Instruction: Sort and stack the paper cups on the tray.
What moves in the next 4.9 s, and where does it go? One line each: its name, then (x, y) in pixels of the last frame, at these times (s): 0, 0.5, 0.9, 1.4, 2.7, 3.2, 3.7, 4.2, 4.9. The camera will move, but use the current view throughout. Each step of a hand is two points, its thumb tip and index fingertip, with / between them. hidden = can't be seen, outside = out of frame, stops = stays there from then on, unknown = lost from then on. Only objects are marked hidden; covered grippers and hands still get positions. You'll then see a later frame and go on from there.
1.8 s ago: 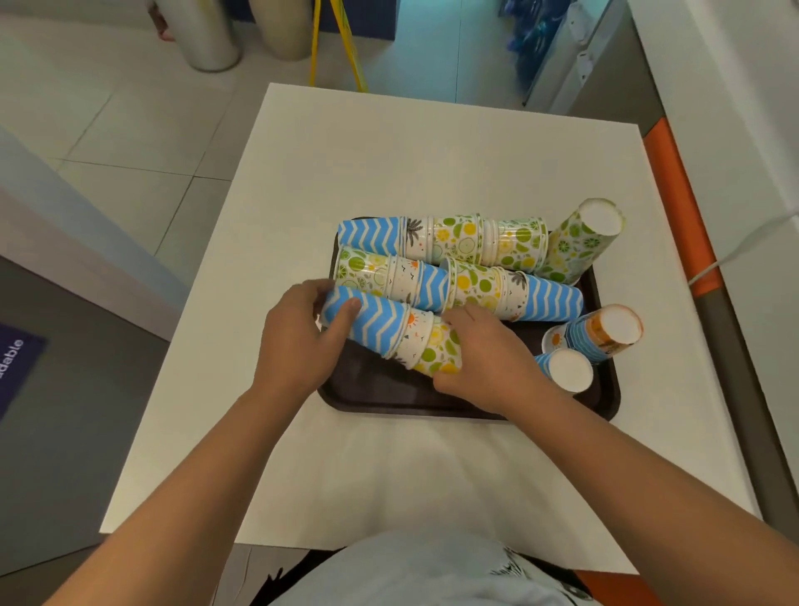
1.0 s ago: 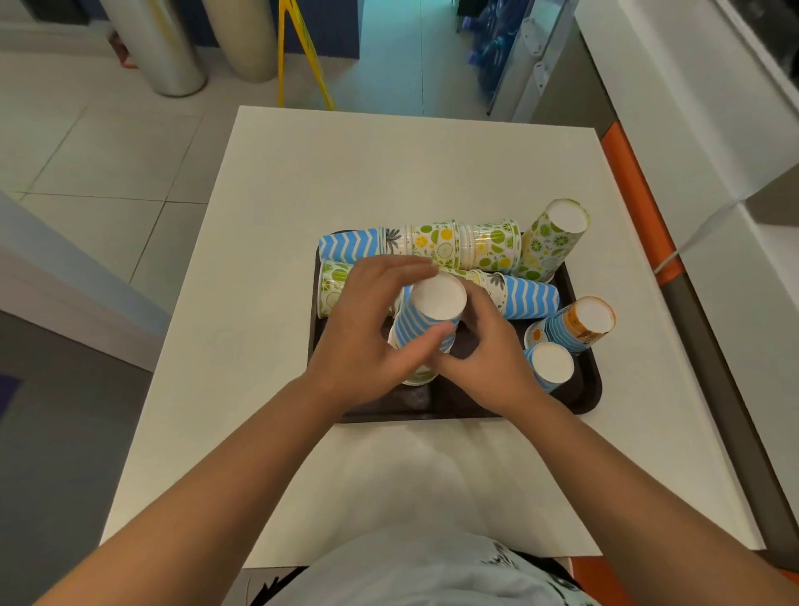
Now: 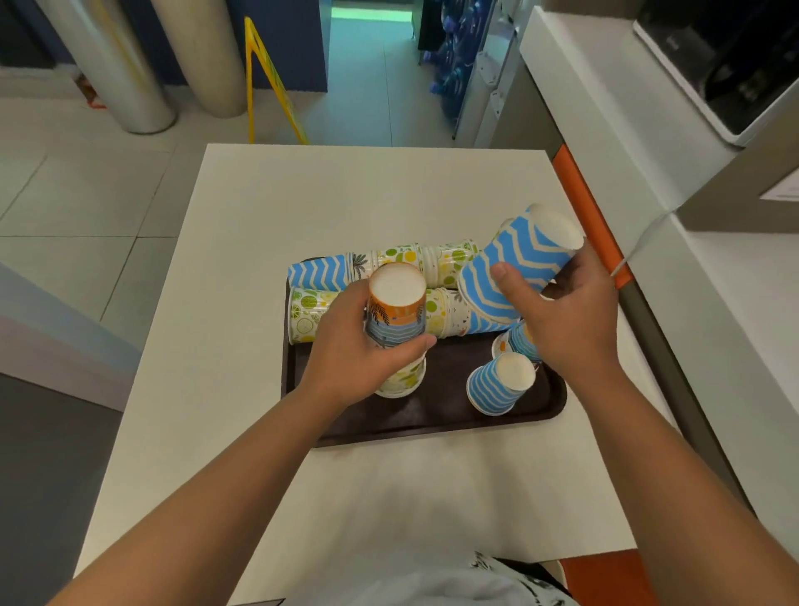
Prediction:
blue zigzag paper cups: (522, 265) (507, 381) (513, 376) (505, 379) stops
orange palm-tree paper cups: (396, 312) (417, 329) (428, 332) (415, 322) (572, 269) (561, 316) (540, 326) stops
lemon-print paper cups: (399, 376) (436, 400) (448, 404) (486, 349) (486, 349) (486, 349) (462, 356) (442, 357) (540, 180)
left hand: (431, 336)/(398, 280) (454, 355)/(423, 294) (464, 359)/(428, 300) (453, 347)/(417, 299) (582, 302)/(568, 252) (489, 334)/(451, 287) (456, 362)/(402, 317) (452, 381)/(411, 334) (551, 211)/(497, 164)
right hand: (496, 268)/(526, 240) (486, 393)/(517, 357) (491, 389)/(521, 357) (465, 393)/(518, 339) (547, 282)/(583, 226) (544, 316)/(567, 286) (524, 334)/(541, 299) (522, 334)/(543, 297) (573, 212)/(584, 193)

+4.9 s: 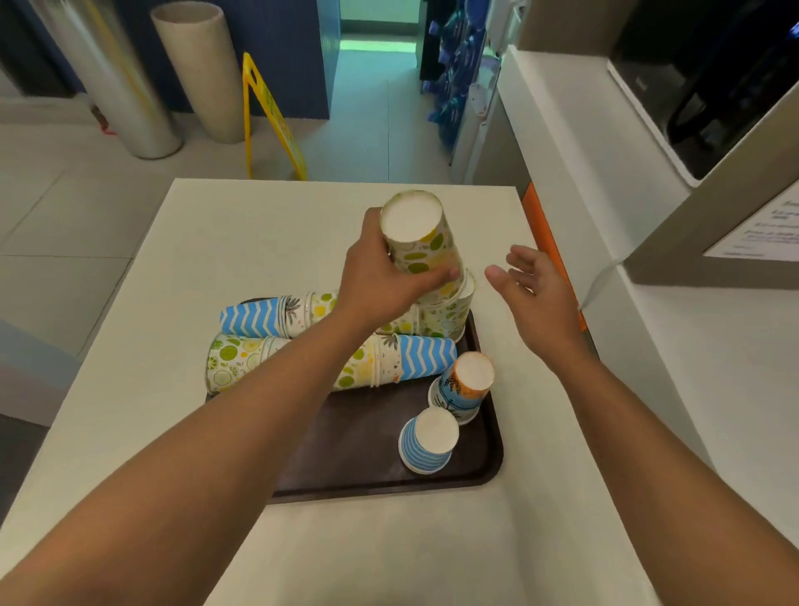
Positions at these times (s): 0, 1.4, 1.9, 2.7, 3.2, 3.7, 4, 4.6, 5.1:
lemon-print paper cups: (421, 245) (448, 299) stops
blue zigzag paper cups: (426, 356) (426, 356) (409, 355) (397, 327) (356, 274) (318, 314) (305, 313) (410, 186) (501, 382)
orange palm-tree paper cups: (391, 359) (391, 359) (392, 356) (364, 335) (333, 337) (302, 372) (302, 374) (290, 280) (417, 219)
lemon-print paper cups: (356, 364) (356, 364) (353, 357) (325, 346) (324, 373) (310, 389) (322, 403) (328, 387) (328, 387)
blue zigzag paper cups: hidden hidden (305, 361) (280, 356) hidden hidden hidden hidden hidden
lemon-print paper cups: (233, 361) (233, 361) (227, 354) (255, 368) (331, 407) (338, 412) stops
left hand: (457, 269)/(405, 218) (361, 347)/(341, 287) (307, 386)/(300, 315) (259, 391)/(247, 320) (342, 425)/(302, 345) (334, 396)/(299, 316) (334, 381)/(304, 314) (332, 320)/(292, 262) (462, 276)/(407, 211)
right hand: (490, 267)/(509, 245) (414, 310)/(418, 280) (413, 374)/(406, 344) (382, 359)/(381, 301) (296, 315)/(309, 215) (274, 355)/(304, 277) (263, 349)/(303, 273) (338, 202)/(417, 142) (455, 396)/(518, 339)

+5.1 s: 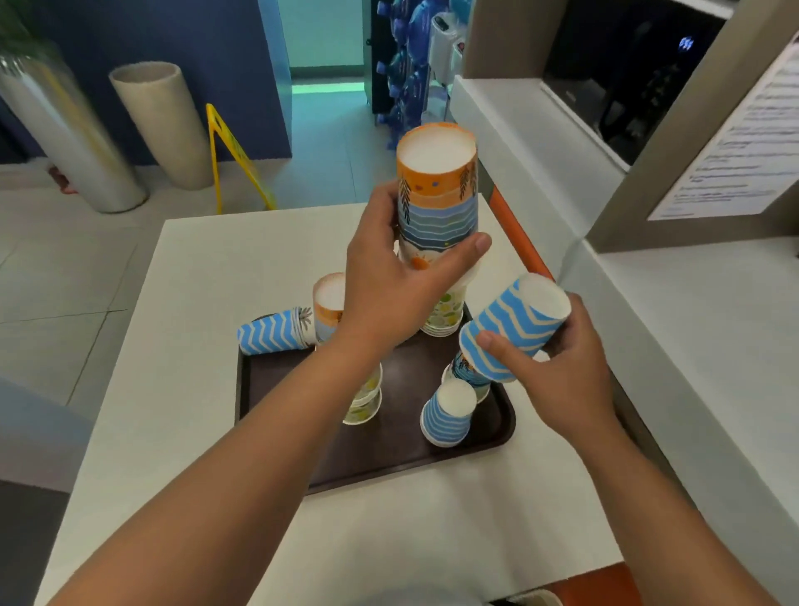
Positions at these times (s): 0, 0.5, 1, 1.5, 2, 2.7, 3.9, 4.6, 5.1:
blue zigzag paper cups: (514, 327) (466, 411) (486, 402) stops
orange palm-tree paper cups: (437, 200) (485, 318) (468, 345) (470, 341) (464, 340) (464, 340) (464, 340) hidden hidden
orange palm-tree paper cups: (333, 310) (333, 310) (333, 310) (333, 310) (333, 310) (343, 293) (478, 232) (468, 344) (467, 348)
lemon-print paper cups: (362, 381) (362, 381) (362, 381) (362, 381) (362, 381) (362, 381) (346, 288) (442, 217) (460, 273)
left hand: (477, 238)/(425, 198) (507, 352)/(479, 304) (486, 371)/(463, 331) (486, 371)/(464, 327) (473, 321)/(437, 261) (355, 351)/(282, 278) (371, 337)/(329, 285) (474, 260)/(426, 217) (478, 303)/(444, 271)
right hand: (483, 338)/(522, 291) (446, 431)/(471, 383) (468, 415)/(489, 372) (465, 416)/(485, 374) (467, 346)/(491, 288) (326, 329)/(345, 281) (450, 237)/(473, 220) (455, 360)/(472, 320) (463, 351)/(471, 314)

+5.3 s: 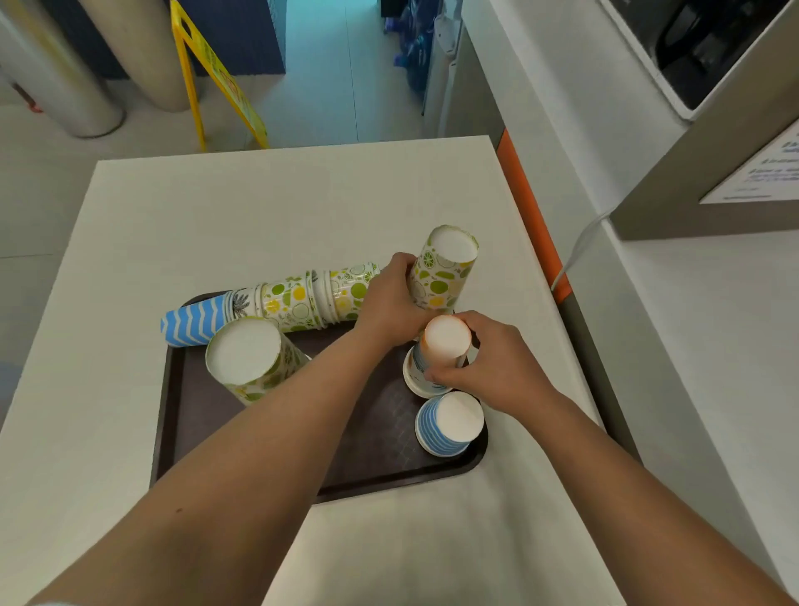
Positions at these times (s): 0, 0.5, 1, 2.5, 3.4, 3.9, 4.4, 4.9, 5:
lemon-print paper cups: (441, 270) (432, 275) (422, 290) (422, 290) hidden hidden hidden hidden hidden
lemon-print paper cups: (253, 359) (253, 359) (253, 359) (222, 343) (391, 298) (390, 326) stops
blue zigzag paper cups: hidden hidden hidden (299, 377) (329, 284) (338, 278) (385, 298) (485, 305) (482, 368)
orange palm-tree paper cups: hidden hidden hidden (293, 407) (324, 353) (333, 349) (365, 364) (349, 328) (345, 318)
lemon-print paper cups: (313, 406) (313, 406) (313, 406) (308, 420) (336, 382) (348, 379) (362, 397) (344, 398) (344, 391)
left hand: (456, 311)/(421, 265) (447, 318)/(413, 265) (419, 293)/(385, 211) (305, 451)/(281, 394) (343, 399)/(316, 349) (355, 397)/(328, 349) (371, 437)/(351, 374) (354, 434)/(331, 375) (355, 425)/(330, 368)
right hand: (425, 372)/(439, 319) (424, 375)/(439, 318) (397, 353)/(422, 278) (247, 301)/(302, 258) (396, 293)/(440, 250) (402, 280)/(453, 215) (351, 301)/(378, 279) (443, 304)/(493, 265) (433, 377)/(493, 327)

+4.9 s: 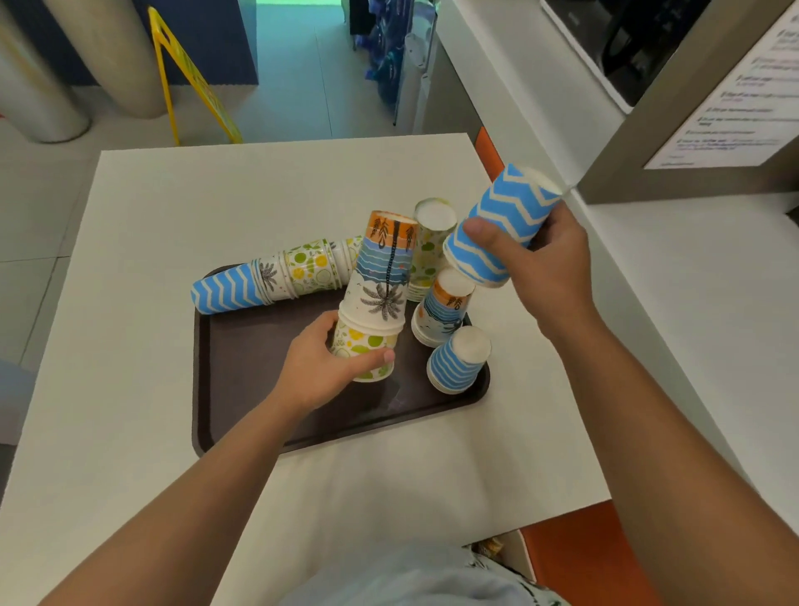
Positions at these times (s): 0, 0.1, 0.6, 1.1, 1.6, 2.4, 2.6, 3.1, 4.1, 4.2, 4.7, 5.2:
blue zigzag paper cups: (503, 225) (500, 278) (466, 357) (459, 363) stops
orange palm-tree paper cups: (380, 271) (376, 263) (389, 255) (414, 246) (467, 207) (454, 296) (451, 295) (444, 297) (438, 306) stops
lemon-print paper cups: (365, 349) (364, 343) (378, 338) (394, 330) (414, 305) (432, 196) (437, 221) (433, 235) stops
blue zigzag paper cups: (226, 290) (226, 290) (226, 290) (226, 290) (226, 290) (226, 290) (226, 290) (226, 290) (231, 288) (232, 289) (245, 294) (235, 224)
orange palm-tree paper cups: (268, 279) (268, 279) (268, 279) (268, 279) (268, 279) (268, 279) (268, 279) (268, 279) (271, 276) (273, 277) (282, 279) (288, 236)
stack of lemon-print and palm-tree cups: (325, 265) (325, 265) (325, 265) (325, 265) (325, 265) (325, 265) (325, 265) (325, 265) (335, 263) (336, 264) (347, 264) (328, 247)
left hand: (391, 355)/(362, 317) (391, 348)/(360, 311) (403, 341)/(374, 306) (424, 335)/(396, 292) (443, 332)/(414, 287) (460, 234)/(421, 192) (462, 245)/(420, 199) (455, 221)/(436, 185) (241, 278)/(219, 243) (233, 294)/(209, 255) (228, 310)/(219, 271) (219, 223)/(179, 174)
right hand: (472, 225)/(504, 200) (464, 287)/(503, 253) (436, 372)/(473, 332) (432, 258)/(479, 219) (436, 195)/(458, 181) (431, 310)/(462, 266) (429, 299)/(465, 254) (423, 293)/(452, 260) (306, 277)/(301, 226) (303, 283)/(289, 232) (305, 283)/(290, 249) (302, 267)/(297, 221)

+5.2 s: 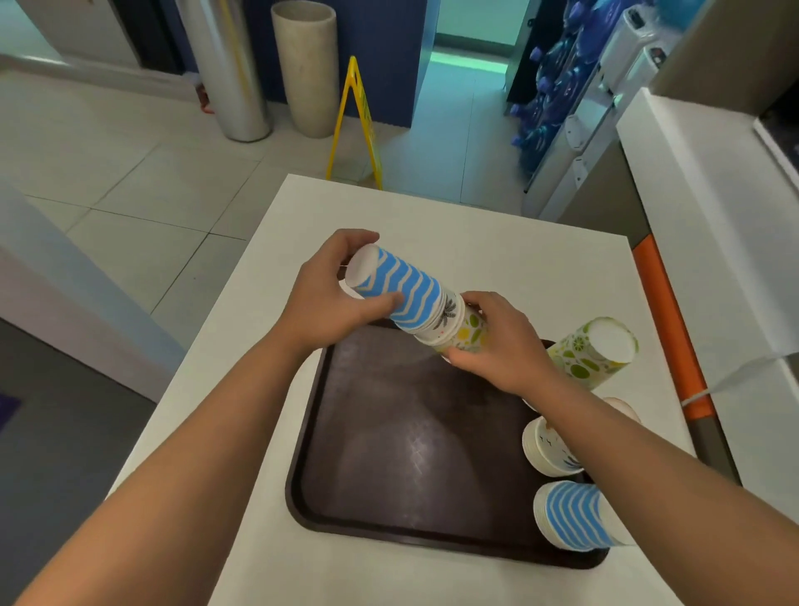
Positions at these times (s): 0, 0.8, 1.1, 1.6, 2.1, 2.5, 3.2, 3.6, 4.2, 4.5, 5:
blue zigzag paper cups: (393, 285) (525, 299) (512, 297) (581, 237) (736, 203) (683, 262) (631, 515) (585, 508) stops
orange palm-tree paper cups: (443, 316) (503, 362) (498, 362) (505, 323) (528, 280) (537, 278) (532, 336) (573, 312) (725, 289) (713, 400) (599, 432)
stack of lemon-print and palm-tree cups: (472, 332) (493, 390) stops
left hand: (399, 299)/(377, 241) (564, 322)/(536, 245) (514, 331)/(480, 250) (522, 358)/(489, 291) (542, 329)/(504, 267) (546, 327)/(509, 259) (545, 376)/(504, 308) (586, 354)/(539, 287) (716, 351)/(643, 253) (717, 448)/(690, 366) (610, 468)/(590, 406)
right hand: (446, 352)/(455, 302) (499, 372)/(554, 301) (504, 321)/(539, 265) (579, 246)/(616, 212) (735, 204)/(773, 183) (680, 266)/(724, 239) (611, 526)/(679, 502) (569, 529)/(622, 503) (572, 523)/(616, 483) (574, 527)/(613, 485) (579, 535)/(614, 490)

